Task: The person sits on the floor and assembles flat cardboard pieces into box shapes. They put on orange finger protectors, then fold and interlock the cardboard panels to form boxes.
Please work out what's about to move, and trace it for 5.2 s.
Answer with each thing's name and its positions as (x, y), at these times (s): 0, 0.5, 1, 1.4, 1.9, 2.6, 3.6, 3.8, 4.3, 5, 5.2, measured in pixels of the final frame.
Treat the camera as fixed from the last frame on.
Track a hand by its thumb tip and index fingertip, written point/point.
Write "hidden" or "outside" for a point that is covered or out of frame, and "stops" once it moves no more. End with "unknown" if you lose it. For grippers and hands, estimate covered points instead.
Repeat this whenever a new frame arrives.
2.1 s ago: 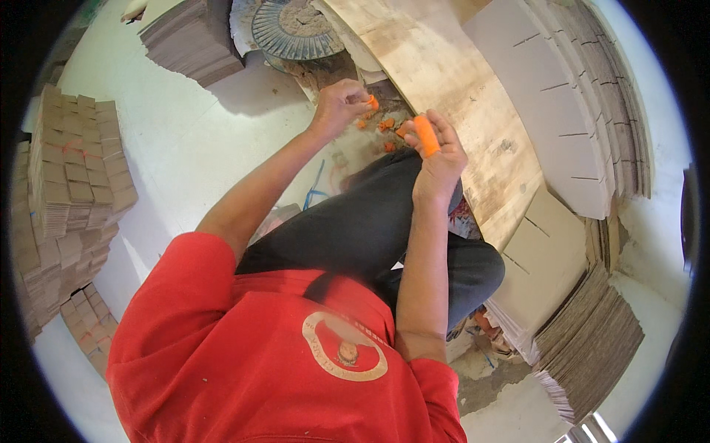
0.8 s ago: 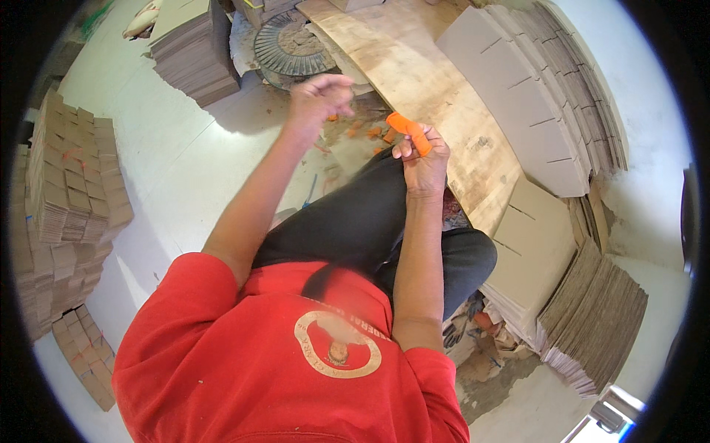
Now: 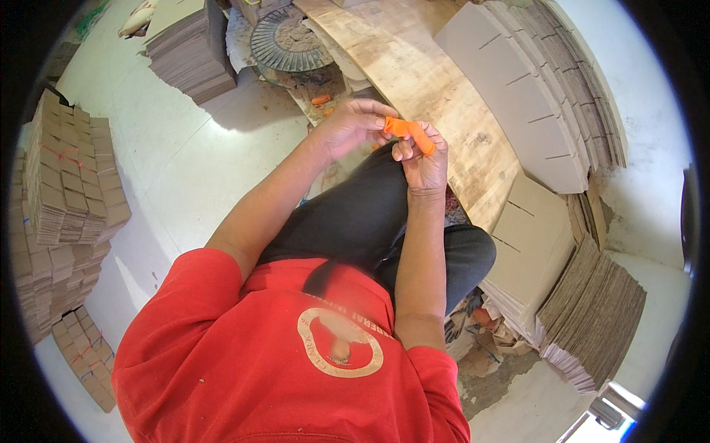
orange rubber finger protector: (395, 126) (394, 129) (394, 123) (391, 113) (384, 119) (392, 119) (390, 111) (391, 109) (384, 113) (405, 116) (406, 116)
left hand: (384, 119)/(394, 114) (382, 122)/(391, 115) (384, 118)/(377, 114) (382, 115)/(378, 111) (380, 122)/(376, 120) (379, 121)/(377, 117) (387, 110)/(373, 110) (392, 109)/(398, 112) (385, 116)/(396, 114) (409, 114)/(412, 119) (405, 113)/(390, 107)
right hand: (423, 125)/(413, 126) (422, 124)/(414, 123) (424, 122)/(417, 123) (387, 126)/(390, 122) (386, 129)/(389, 129) (382, 133)/(385, 132) (383, 132)/(388, 121) (392, 133)/(397, 120) (390, 130)/(390, 119) (402, 135)/(401, 127) (402, 135)/(399, 129)

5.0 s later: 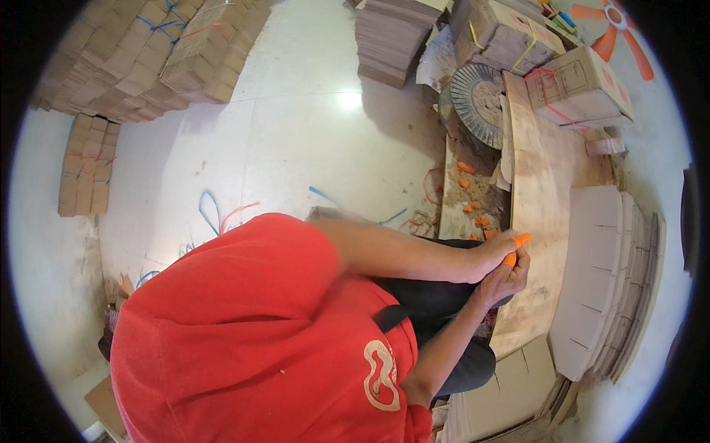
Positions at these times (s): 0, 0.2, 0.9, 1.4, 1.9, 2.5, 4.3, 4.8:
orange rubber finger protector: (521, 239) (521, 239) (515, 223) (532, 233) (507, 252) (505, 248) (513, 249) (501, 228)
left hand: (526, 241)/(522, 244) (523, 237)/(517, 224) (503, 218)/(496, 212) (524, 233)/(527, 211) (500, 256)/(516, 241) (514, 247)/(525, 236) (517, 243)/(523, 235) (507, 225)/(514, 217)
right hand: (509, 251)/(513, 245) (507, 250)/(509, 244) (504, 234)/(516, 224) (532, 246)/(524, 227) (487, 237)/(493, 219) (500, 243)/(500, 230) (507, 244)/(509, 235) (519, 263)/(527, 242)

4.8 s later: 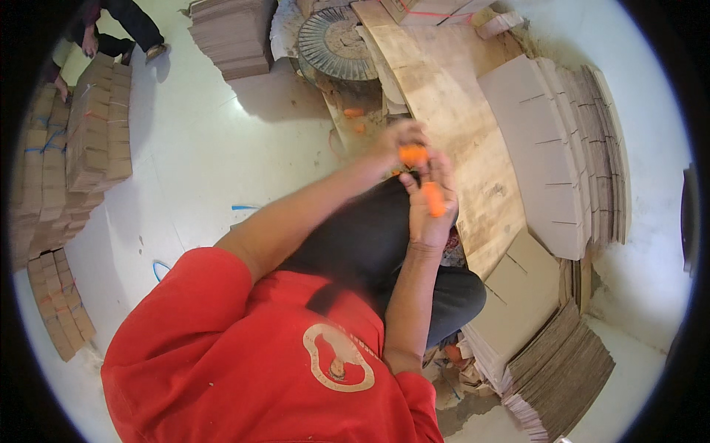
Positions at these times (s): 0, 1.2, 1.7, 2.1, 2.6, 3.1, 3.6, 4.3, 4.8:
orange rubber finger protector: (413, 154) hidden (395, 134) (433, 128) (452, 143) (427, 126) (448, 140) (451, 145) (457, 152)
smudged orange rubber finger protector: hidden (396, 155) (424, 122) (454, 129) (461, 134) (470, 150) stops
left hand: (417, 148)/(421, 136) (388, 174)/(393, 162) (405, 136)/(414, 131) (443, 128)/(446, 128) (463, 138)/(471, 121) (436, 125)/(438, 121) (455, 138)/(458, 136) (456, 145)/(452, 145) (465, 148)/(468, 142)
right hand: (443, 182)/(444, 156) (492, 212)/(483, 176) (479, 160)/(473, 144) (465, 134)/(460, 129) (474, 138)/(470, 137) (482, 152)/(479, 152) (481, 153)/(477, 150) stops

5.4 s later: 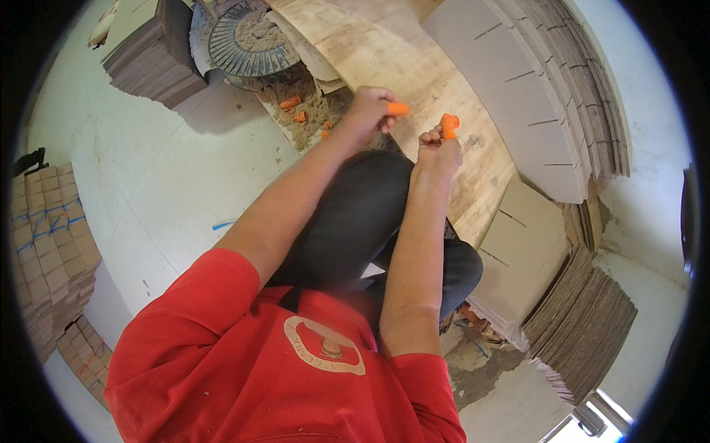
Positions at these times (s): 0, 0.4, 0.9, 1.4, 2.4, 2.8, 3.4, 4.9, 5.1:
orange rubber finger protector: (397, 109) (392, 105) (400, 112) (414, 112) (393, 106) (375, 122) (347, 127) (368, 164) (378, 170)
smudged orange rubber finger protector: (453, 121) (425, 112) (430, 109) (427, 105) (410, 99) (398, 104) (392, 100) (385, 112) (391, 112)
left hand: (400, 108)/(400, 108) (389, 103)/(398, 98) (406, 110)/(410, 99) (420, 110)/(420, 102) (395, 103)/(409, 92) (374, 114)/(393, 100) (372, 136)/(400, 105) (388, 170)/(394, 106) (395, 175)/(398, 107)
right hand: (447, 119)/(443, 120) (442, 109)/(437, 115) (449, 111)/(440, 111) (443, 106)/(437, 108) (438, 106)/(434, 105) (397, 107)/(400, 104) (383, 110)/(384, 113) (382, 130)/(384, 116) (387, 140)/(382, 124)

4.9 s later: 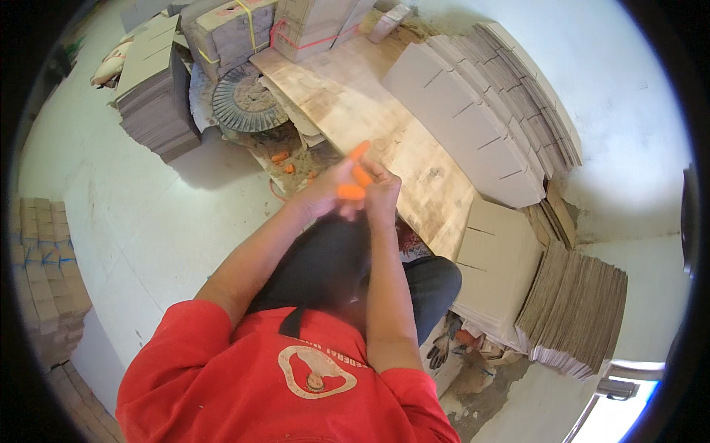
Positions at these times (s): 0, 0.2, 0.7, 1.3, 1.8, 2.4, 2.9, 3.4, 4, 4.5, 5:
orange rubber finger protector: (351, 192) (358, 197) (345, 196) (349, 161) (336, 69) (378, 72) (397, 59) (399, 62) (373, 48) (370, 83) (363, 140)
smudged orange rubber finger protector: (359, 151) (364, 150) (365, 162) (358, 124) (327, 41) (376, 50) hidden hidden hidden hidden (370, 132)
left hand: (367, 190)/(366, 148) (372, 195)/(368, 148) (361, 185)/(380, 158) (362, 152)/(365, 125) (336, 72)/(326, 38) (378, 66)/(372, 44) (400, 51)/(410, 62) (403, 55)/(409, 65) (373, 49)/(379, 31) (384, 45)/(380, 31) (370, 140)/(377, 133)
right hand: (358, 167)/(359, 157) (363, 175)/(358, 164) (379, 155)/(361, 158) (375, 159)/(363, 147) (332, 169)/(335, 153) (348, 164)/(343, 150) (356, 160)/(348, 147) (343, 158)/(335, 149) (334, 159)/(324, 149) (337, 151)/(323, 146) (335, 168)/(308, 164)

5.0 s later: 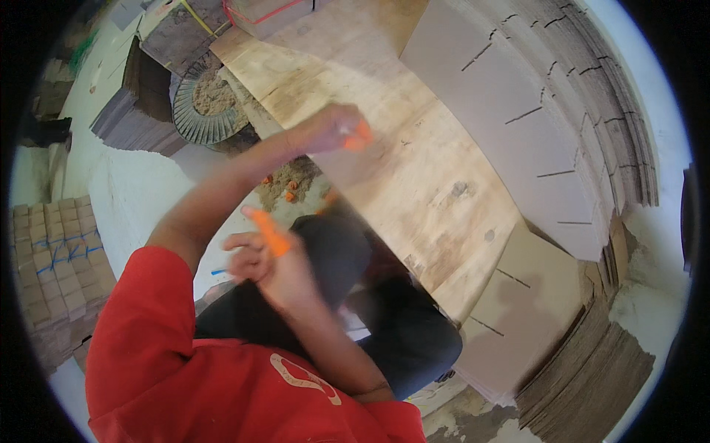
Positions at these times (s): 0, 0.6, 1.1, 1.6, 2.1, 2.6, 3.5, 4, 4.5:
orange rubber finger protector: (353, 143) (348, 188) (339, 277) (287, 344) (249, 242) (273, 293) (227, 303) (297, 318) (277, 357)
smudged orange rubber finger protector: (364, 131) (358, 168) (345, 252) (289, 331) (250, 217) (300, 268) (245, 295) (312, 327) (300, 362)
thin rubber band: hidden hidden (376, 298) (332, 370) (377, 331) (301, 293) (320, 317) (329, 328) (323, 346)
left hand: (364, 142)/(374, 132) (368, 142)/(369, 140) (359, 284)/(366, 274) (311, 366)/(324, 348) (256, 247)/(277, 230) (295, 310)/(332, 266) (221, 320)/(288, 304) (305, 321)/(319, 335) (284, 381)/(313, 374)
right hand: (276, 216)/(249, 204) (436, 254)/(420, 238) (397, 334)/(413, 286) (363, 383)/(338, 376) (410, 347)/(379, 341) (340, 304)/(315, 305) (314, 318)/(301, 329) (353, 315)/(339, 312) (350, 313)/(349, 307)

